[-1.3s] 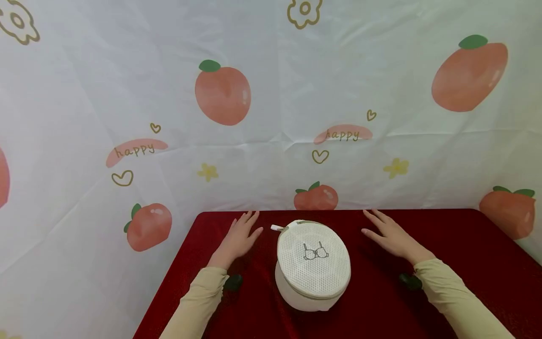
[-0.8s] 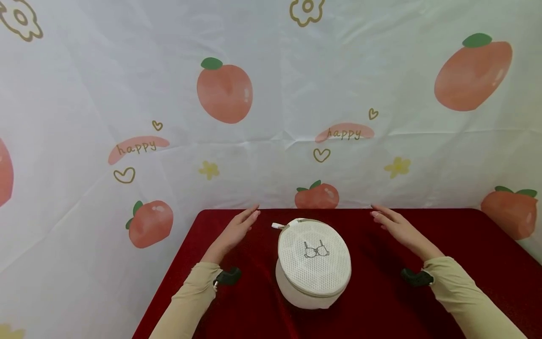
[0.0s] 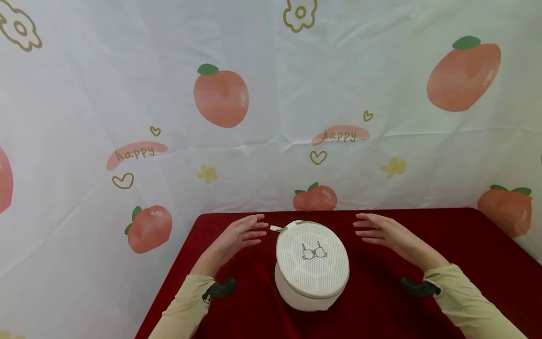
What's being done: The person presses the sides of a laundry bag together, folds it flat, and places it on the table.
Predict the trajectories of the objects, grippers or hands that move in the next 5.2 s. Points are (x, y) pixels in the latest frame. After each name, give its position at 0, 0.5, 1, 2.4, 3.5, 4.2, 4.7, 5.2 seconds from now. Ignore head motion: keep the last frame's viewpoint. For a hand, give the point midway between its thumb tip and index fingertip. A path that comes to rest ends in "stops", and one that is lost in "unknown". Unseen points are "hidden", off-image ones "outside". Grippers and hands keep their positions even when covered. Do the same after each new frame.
round white mesh laundry bag: (312, 265) (312, 265) (312, 265) (311, 265) (307, 274) stops
left hand: (258, 220) (265, 239) (275, 250) (278, 255) (275, 267) (279, 274) stops
right hand: (361, 217) (352, 232) (344, 239) (338, 244) (330, 259) (332, 264) (334, 269) (335, 267)

